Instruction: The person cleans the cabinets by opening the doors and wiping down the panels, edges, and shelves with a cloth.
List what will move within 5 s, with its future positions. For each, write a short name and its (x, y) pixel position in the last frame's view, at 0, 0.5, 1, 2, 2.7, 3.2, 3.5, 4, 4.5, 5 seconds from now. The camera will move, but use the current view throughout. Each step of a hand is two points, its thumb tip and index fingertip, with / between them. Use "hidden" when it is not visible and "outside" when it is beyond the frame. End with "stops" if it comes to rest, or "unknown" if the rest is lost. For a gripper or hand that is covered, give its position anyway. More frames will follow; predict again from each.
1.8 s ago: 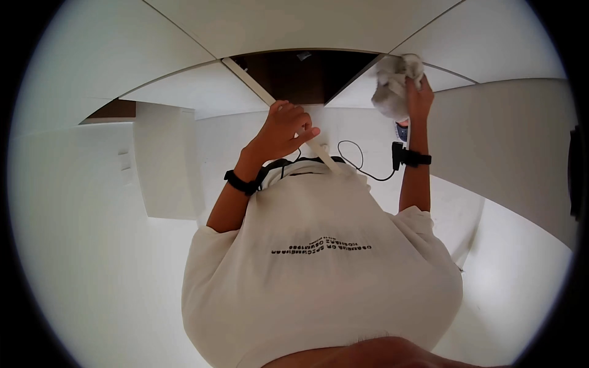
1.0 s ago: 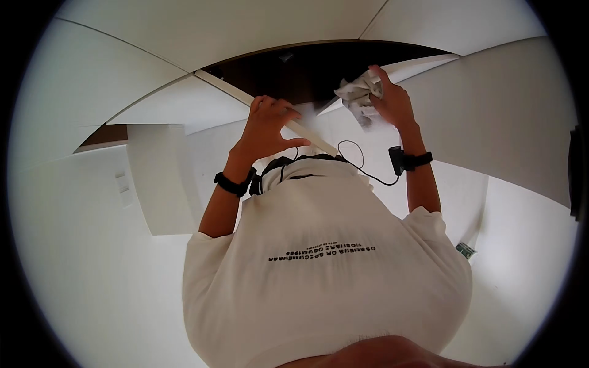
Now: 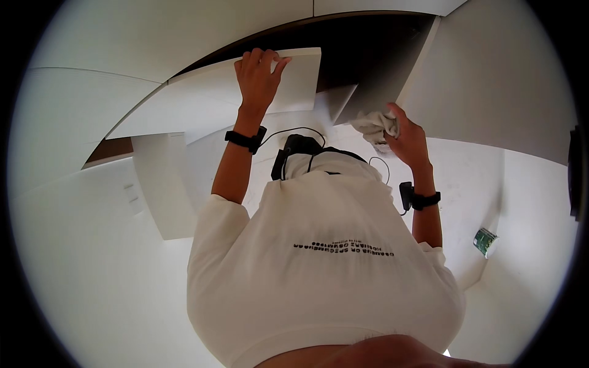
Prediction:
white cleaning cloth: (375, 130) (375, 131) (375, 134) (314, 40) (344, 37) (363, 39) (387, 35) (399, 28) (363, 36) (435, 47)
short white cabinet door: (253, 92) (244, 76) (243, 65) stops
short white cabinet door: (391, 85) (394, 74) (402, 75) (388, 96) (374, 85) (375, 81) (375, 80) (365, 72) (373, 73) (389, 58)
left hand: (289, 60)/(277, 61) (282, 34)/(277, 44) (363, 104)/(368, 94) (374, 134)/(379, 126) (365, 137)/(375, 120) (360, 136)/(384, 112) (357, 137)/(384, 111) (364, 123)/(375, 111) (387, 126)/(369, 112) (383, 101)/(389, 83)
right hand: (389, 134)/(390, 104) (391, 136)/(392, 98) (390, 132)/(406, 94) (317, 25)/(319, 19) (344, 27)/(348, 13) (368, 27)/(378, 10) (396, 19)/(417, 6) (404, 12)/(409, 13) (379, 18)/(381, 11) (438, 87)/(445, 74)

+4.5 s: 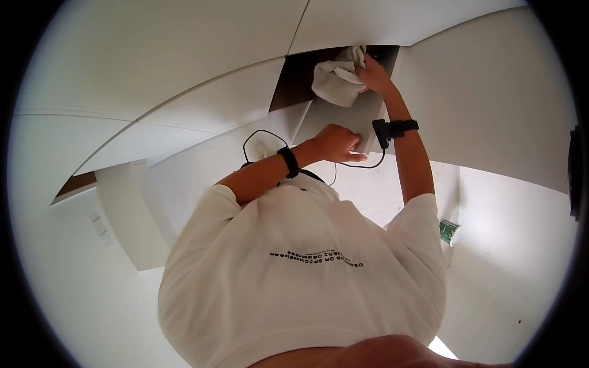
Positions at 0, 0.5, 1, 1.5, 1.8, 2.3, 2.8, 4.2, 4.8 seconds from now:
white cleaning cloth: (339, 79) (406, 95) (395, 99) (388, 105) (382, 103) (381, 101) (376, 105) (372, 134) (347, 168)
short white cabinet door: (350, 115) (366, 104) (370, 114) (367, 120) (369, 122) (369, 119) (368, 117) (356, 116) (349, 113)
left hand: (362, 160)/(346, 149) (361, 141)/(365, 125) (391, 118)/(404, 104) (404, 98)/(405, 74) (404, 85)/(405, 64) (405, 82)/(406, 64) (383, 84)/(396, 79) (399, 111)/(408, 103) (359, 165)/(379, 155)
right hand: (356, 63)/(356, 55) (406, 128)/(413, 118) (371, 132)/(392, 111) (374, 128)/(398, 107) (375, 129)/(391, 105) (373, 126)/(390, 106) (371, 125)/(391, 113) (358, 148)/(374, 136) (333, 187)/(343, 168)

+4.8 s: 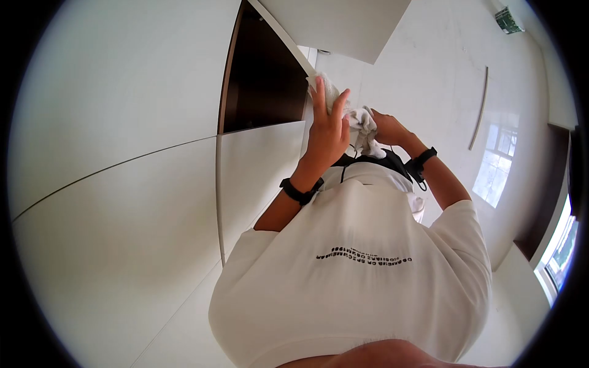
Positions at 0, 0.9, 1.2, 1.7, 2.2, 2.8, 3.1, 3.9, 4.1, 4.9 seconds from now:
white cleaning cloth: (354, 120) (312, 85) (286, 81) (267, 87) (268, 110) (263, 113) (254, 81) (243, 99) (246, 79) (237, 68)
short white cabinet door: (308, 78) (306, 74) (292, 74) (286, 93) (284, 95) (288, 91) (286, 92) (278, 94) (281, 104) (277, 98)
left hand: (347, 118)/(345, 91) (325, 103)/(298, 80) (301, 100)/(282, 96) (280, 126)/(262, 121) (278, 139)/(263, 133) (269, 137)/(253, 125) (261, 107)/(250, 102) (259, 113)/(214, 116) (263, 124)/(235, 123) (252, 115)/(232, 120)
right hand: (375, 135)/(363, 113) (311, 98)/(298, 54) (271, 73)/(255, 52) (240, 64)/(235, 52) (248, 97)/(240, 88) (247, 105)/(245, 93) (234, 80)/(236, 64) (242, 100)/(227, 88) (236, 77)/(227, 64) (233, 65)/(226, 49)

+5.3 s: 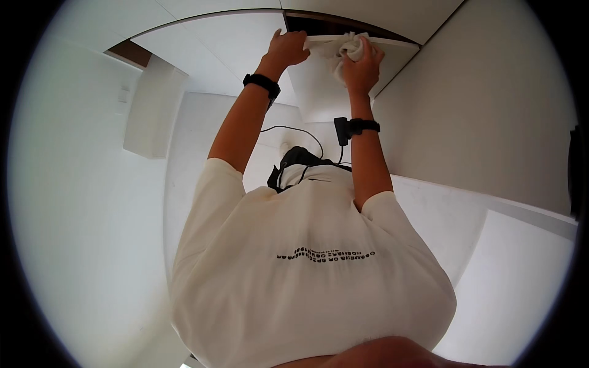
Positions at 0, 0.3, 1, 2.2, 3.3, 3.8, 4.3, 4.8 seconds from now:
white cleaning cloth: (344, 53) (355, 55) (380, 49) (358, 53) (374, 65) (348, 9) outside (285, 16)
short white cabinet door: (336, 81) (333, 83) (340, 68) (338, 42) (345, 0) stops
tall white cabinet door: (212, 6) (212, 6) (212, 6) (212, 6) outside outside outside outside
left hand: (305, 51)/(300, 39) (299, 52)/(293, 47) (297, 42)/(294, 37) (314, 9)/(307, 1) outside outside outside (284, 24)/(285, 27)
right hand: (345, 54)/(361, 39) (353, 52)/(371, 38) (386, 38)/(407, 31) (361, 40)/(365, 35) (380, 43)/(381, 42) outside outside (281, 11)/outside

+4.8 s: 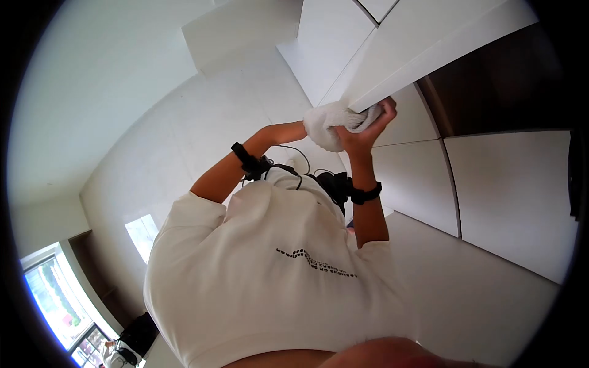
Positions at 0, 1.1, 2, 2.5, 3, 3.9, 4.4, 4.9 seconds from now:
white cleaning cloth: (333, 123) (329, 6) (351, 40) (315, 72) (300, 34) (283, 102) (406, 86) (451, 72)
tall white cabinet door: (433, 41) outside outside outside outside outside outside outside
left hand: (323, 126)/(330, 124) (302, 25)/(308, 6) (333, 45)/(330, 7) (307, 82)/(304, 57) (278, 37)/(283, 24) (272, 88)/(281, 79) (261, 81)/(256, 68) (280, 19)/(269, 0)
right hand: (330, 117)/(378, 98) (316, 22)/outside (325, 58)/(353, 33) (317, 68)/(344, 42) (312, 30)/(345, 22) (278, 137)/(276, 121) (482, 64)/(461, 39) (435, 57)/(462, 53)

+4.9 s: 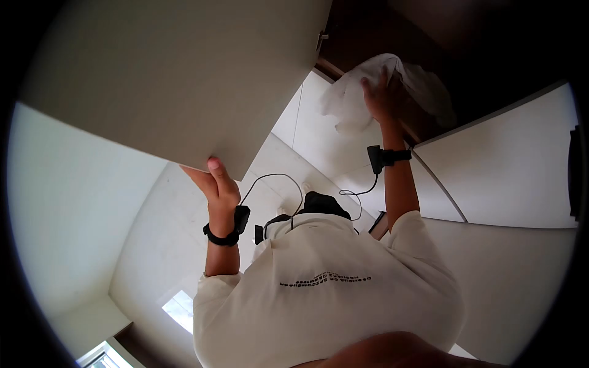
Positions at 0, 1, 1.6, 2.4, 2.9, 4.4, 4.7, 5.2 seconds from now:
white cleaning cloth: (382, 92) (372, 109) (379, 92) (377, 89) (373, 100) (324, 213) (328, 224) (357, 187)
tall white cabinet door: (184, 74) (206, 133) (212, 133) (203, 124) (203, 126) outside (406, 59) (396, 56)
left hand: (211, 161)/(194, 133) (172, 175)/(168, 152) (174, 159)/(173, 147) (182, 155)/(179, 145) (172, 159)/(172, 146) (271, 181)/(292, 163) (327, 174)/(336, 173) (352, 146)/(359, 148)
right hand: (362, 85)/(386, 67) (386, 99)/(392, 78) (377, 74)/(384, 57) (384, 54)/(382, 44) (386, 60)/(377, 52) (333, 200)/(342, 188) (339, 216)/(360, 205) (367, 176)/(382, 179)

